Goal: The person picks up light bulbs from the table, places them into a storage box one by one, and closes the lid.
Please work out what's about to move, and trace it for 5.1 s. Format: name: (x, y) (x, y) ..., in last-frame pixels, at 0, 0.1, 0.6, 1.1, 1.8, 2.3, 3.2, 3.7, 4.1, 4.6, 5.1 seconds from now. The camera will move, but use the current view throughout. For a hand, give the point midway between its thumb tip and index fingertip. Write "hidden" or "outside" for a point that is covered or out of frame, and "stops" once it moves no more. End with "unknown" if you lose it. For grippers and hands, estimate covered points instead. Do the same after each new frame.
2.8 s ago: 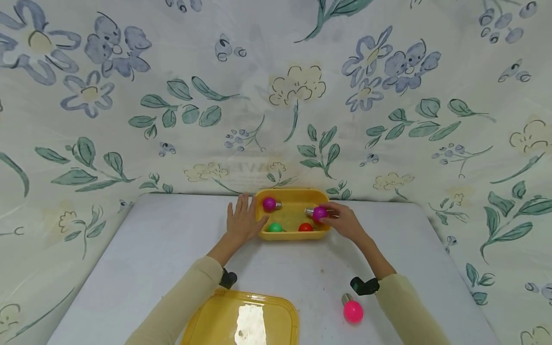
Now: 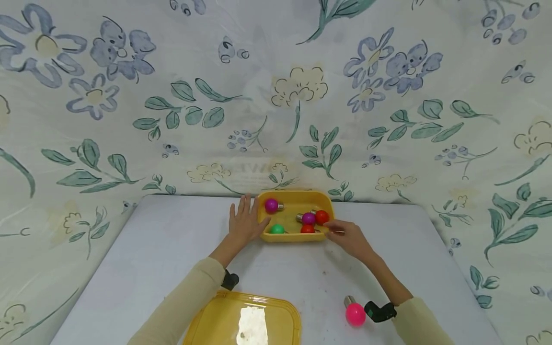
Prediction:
pink light bulb: (354, 312) (354, 312) (354, 312) (354, 312) (355, 313) (353, 310) (337, 271) (319, 248) (300, 230) (295, 222) (295, 220)
right hand: (310, 229) (312, 234) (327, 267) (335, 291) (337, 308) (333, 305) (316, 267) (300, 246) (282, 229) (276, 220) (276, 215)

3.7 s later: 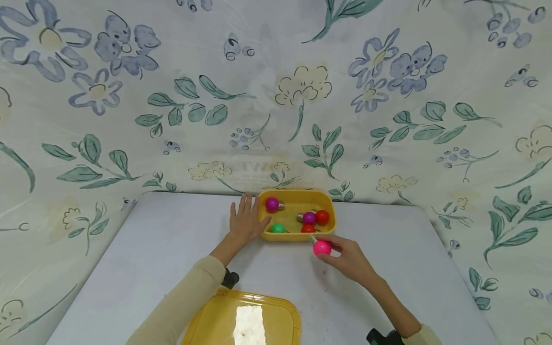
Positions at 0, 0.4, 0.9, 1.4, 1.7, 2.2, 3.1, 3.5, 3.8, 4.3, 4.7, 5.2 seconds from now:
pink light bulb: (321, 248) (302, 230) (296, 222) (296, 219) (293, 219) (292, 221) stops
right hand: (302, 246) (283, 228) (277, 219) (277, 214) (275, 216) (276, 218) (276, 220) (279, 218) (286, 222) (303, 248) (306, 285) (298, 326)

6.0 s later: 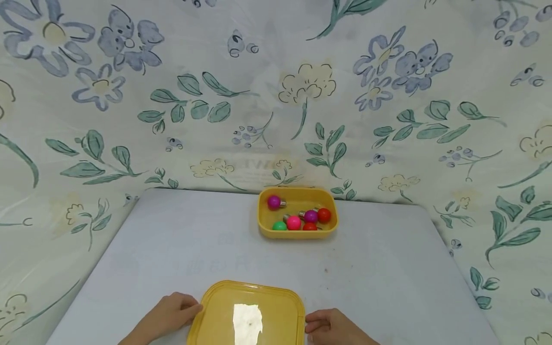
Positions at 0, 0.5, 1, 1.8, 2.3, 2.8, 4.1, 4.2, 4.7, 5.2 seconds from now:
yellow plastic lid: (247, 321) (257, 306) (268, 299) (280, 290) (290, 276) (297, 261) (305, 242) (305, 241) (306, 240) (308, 235)
left hand: (191, 306) (200, 292) (211, 293) (224, 282) (232, 272) (238, 261) (243, 244) (244, 243) (244, 236) (246, 231)
right hand: (292, 325) (295, 305) (296, 291) (304, 282) (315, 268) (324, 255) (333, 244) (332, 244) (334, 240) (338, 235)

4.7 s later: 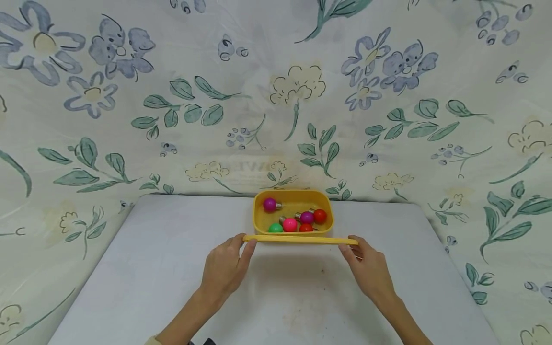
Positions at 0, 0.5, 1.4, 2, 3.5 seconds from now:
yellow plastic lid: (300, 240) (303, 234) (298, 222) (298, 214) (293, 210)
left hand: (238, 237) (240, 232) (242, 228) (245, 223) (247, 218)
right hand: (327, 239) (332, 234) (325, 232) (321, 224) (310, 217)

